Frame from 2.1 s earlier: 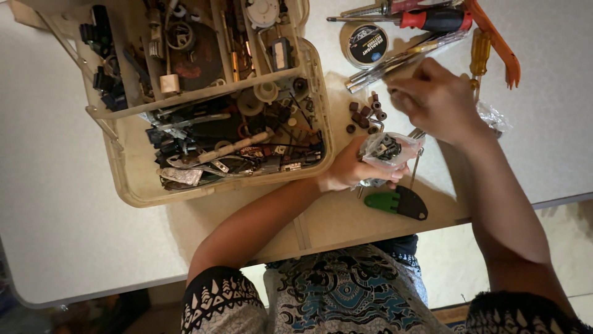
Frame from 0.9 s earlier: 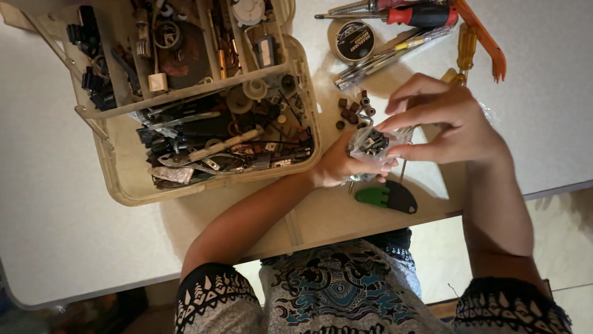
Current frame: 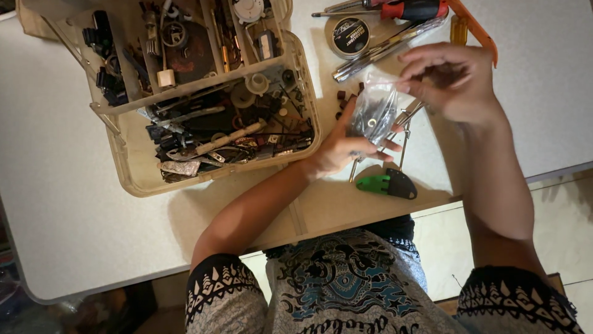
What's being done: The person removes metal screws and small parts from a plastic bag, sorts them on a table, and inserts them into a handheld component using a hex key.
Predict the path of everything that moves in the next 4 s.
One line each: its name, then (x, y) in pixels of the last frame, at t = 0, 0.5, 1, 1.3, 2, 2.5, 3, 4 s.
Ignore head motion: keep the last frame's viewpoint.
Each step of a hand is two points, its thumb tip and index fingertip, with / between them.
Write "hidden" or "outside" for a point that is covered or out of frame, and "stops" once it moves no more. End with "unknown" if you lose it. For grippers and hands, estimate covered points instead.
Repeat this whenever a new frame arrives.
clear zip bag of metal parts: (375, 113) (385, 91) (382, 89) (383, 91) (378, 96) (369, 108) (364, 117) (362, 120)
left hand: (375, 149)/(378, 94) (357, 110)/(367, 91) (340, 100)/(383, 96) (354, 110)/(380, 98) (350, 105)/(381, 100) (357, 123)/(375, 91) (364, 109)/(381, 103) (351, 111)/(380, 107)
right hand: (401, 83)/(406, 64) (417, 65)/(427, 51) (417, 56)/(422, 51) (413, 56)/(418, 48) (408, 63)/(409, 63) (387, 77)/(386, 64) (378, 98)/(376, 81) (401, 126)/(401, 125)

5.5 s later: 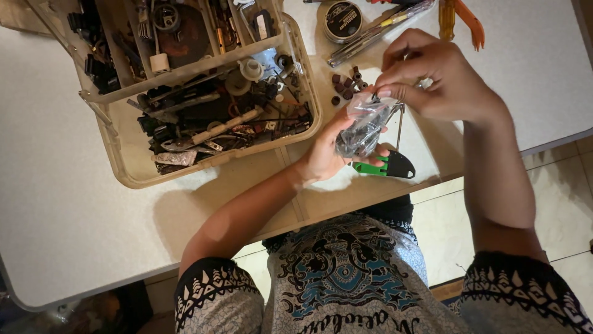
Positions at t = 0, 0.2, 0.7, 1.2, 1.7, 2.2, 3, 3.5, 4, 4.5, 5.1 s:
clear zip bag of metal parts: (365, 125) (366, 126) (367, 122) (364, 118) (365, 117) (365, 124) (363, 125) (369, 122) (373, 126) (287, 78) (262, 96)
left hand: (349, 115)/(372, 90) (350, 118)/(367, 87) (346, 113)/(368, 88) (342, 110)/(369, 92) (344, 110)/(368, 90) (344, 111)/(370, 89) (341, 115)/(373, 105) (359, 150)/(368, 111) (350, 150)/(371, 129) (254, 103)/(257, 56) (241, 108)/(241, 95)
right hand: (385, 95)/(379, 87) (388, 95)/(372, 98) (398, 93)/(395, 62) (398, 95)/(395, 84) (399, 89)/(399, 84) (397, 92)/(405, 75) (382, 94)/(379, 71) (386, 90)/(391, 63) (408, 79)/(416, 66) (333, 39)/(329, 31) (276, 81)/(260, 81)

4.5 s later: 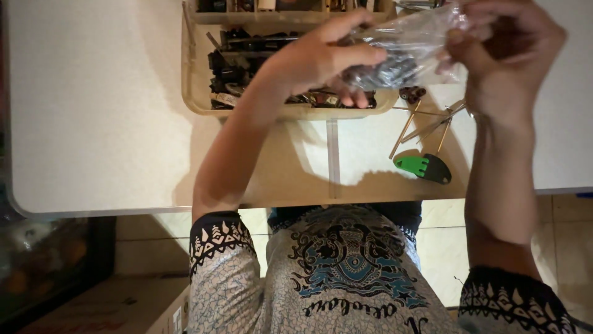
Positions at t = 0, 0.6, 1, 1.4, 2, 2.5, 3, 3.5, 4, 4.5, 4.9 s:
clear zip bag of metal parts: (403, 54) (347, 72) (346, 77) (371, 66) (354, 70) stops
small brown cylinder: hidden hidden hidden hidden (440, 86) (459, 105) hidden hidden hidden hidden hidden
small brown cylinder: hidden hidden hidden hidden hidden hidden hidden (422, 94) (427, 86) (438, 103) hidden
left hand: (388, 61)/(385, 27) (329, 76)/(326, 67) (334, 73)/(331, 48) (390, 67)/(387, 41) (444, 151)/(448, 141) (442, 114)/(459, 102) (333, 17)/outside (370, 30)/(382, 15) (419, 77)/(413, 66) (429, 103)/(441, 88) (366, 14)/outside
right hand: (462, 30)/(469, 19) (374, 60)/(362, 54) (371, 68)/(366, 57) (444, 53)/(448, 43) (447, 96)/(448, 81) (455, 121)/(448, 108) (436, 92)/(434, 80) (423, 109)/(427, 96) (435, 94)/(436, 82) (448, 105)/(445, 92) (418, 111)/(418, 97)

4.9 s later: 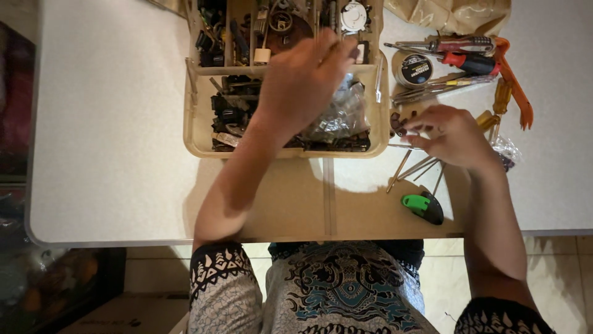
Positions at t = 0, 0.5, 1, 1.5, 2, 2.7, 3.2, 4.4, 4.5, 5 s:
small brown cylinder: (402, 133) (402, 131) (416, 141) (423, 150) hidden hidden hidden hidden hidden hidden
left hand: (347, 58)/(349, 39) (318, 54)/(319, 42) (409, 144)/(410, 119) (409, 153)/(421, 137) (332, 60)/(339, 42) (336, 66)/(336, 34) (383, 95)/(386, 78) (306, 51)/(326, 17) (310, 46)/(333, 23) (317, 62)/(332, 22)
right hand: (405, 141)/(404, 128) (408, 139)/(407, 123) (422, 146)/(424, 133) (427, 158)/(428, 139) (422, 115)/(424, 109) (430, 114)/(429, 102) (421, 115)/(417, 105) (429, 109)/(422, 98) (427, 111)/(419, 100) (420, 111)/(421, 98)

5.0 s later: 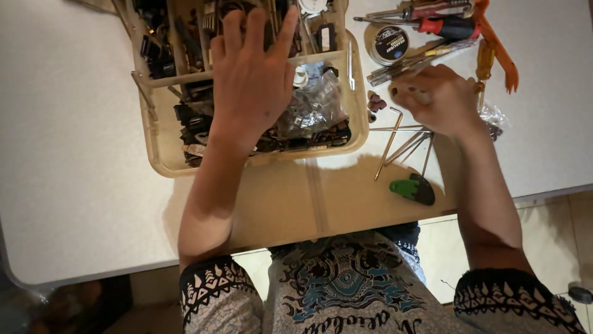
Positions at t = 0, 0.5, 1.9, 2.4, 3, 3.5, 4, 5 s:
small brown cylinder: hidden hidden hidden (377, 116) (394, 115) hidden hidden hidden
small brown cylinder: hidden hidden hidden hidden hidden hidden (373, 109) (392, 96)
left hand: (282, 59)/(291, 14) (288, 60)/(296, 15) (287, 54)/(273, 39) (306, 65)/(301, 48) (378, 111)/(390, 102) (273, 57)/(281, 31) (270, 62)/(274, 43) (276, 47)/(275, 41)
right hand: (400, 96)/(400, 81) (401, 100)/(395, 88) (374, 129)/(370, 115) (383, 121)/(382, 111) (402, 120)/(396, 111) (380, 113)/(378, 99) (380, 115)/(380, 101) (399, 99)/(396, 88)

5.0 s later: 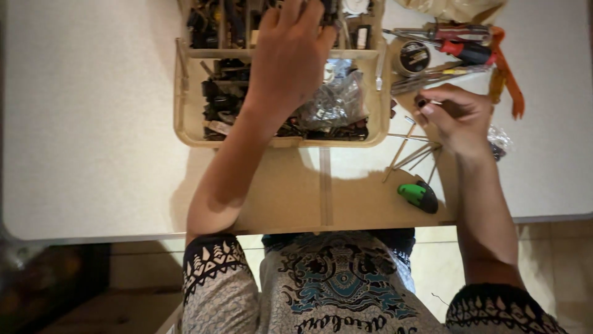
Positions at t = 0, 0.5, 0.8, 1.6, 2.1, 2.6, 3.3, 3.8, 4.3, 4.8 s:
small brown cylinder: (421, 102) (418, 117) (410, 125) hidden hidden hidden hidden hidden hidden hidden
small brown cylinder: hidden hidden (398, 105) (398, 105) (398, 105) (398, 105) (398, 105) (396, 106) (419, 117) hidden
left hand: (323, 37)/(323, 32) (399, 124)/(416, 94) (408, 128)/(414, 116) (311, 35)/(316, 27) (362, 65)/(382, 40) (405, 135)/(422, 124) (325, 51)/(343, 32) (381, 92)/(394, 76) (403, 124)/(419, 112) (325, 42)/(329, 30)
right hand: (427, 106)/(426, 95) (424, 123)/(421, 108) (417, 128)/(413, 121) (393, 123)/(395, 113) (403, 126)/(404, 110) (412, 133)/(410, 118) (396, 120)/(399, 105) (399, 114)/(404, 104) (419, 136)/(414, 119) (431, 106)/(427, 101)

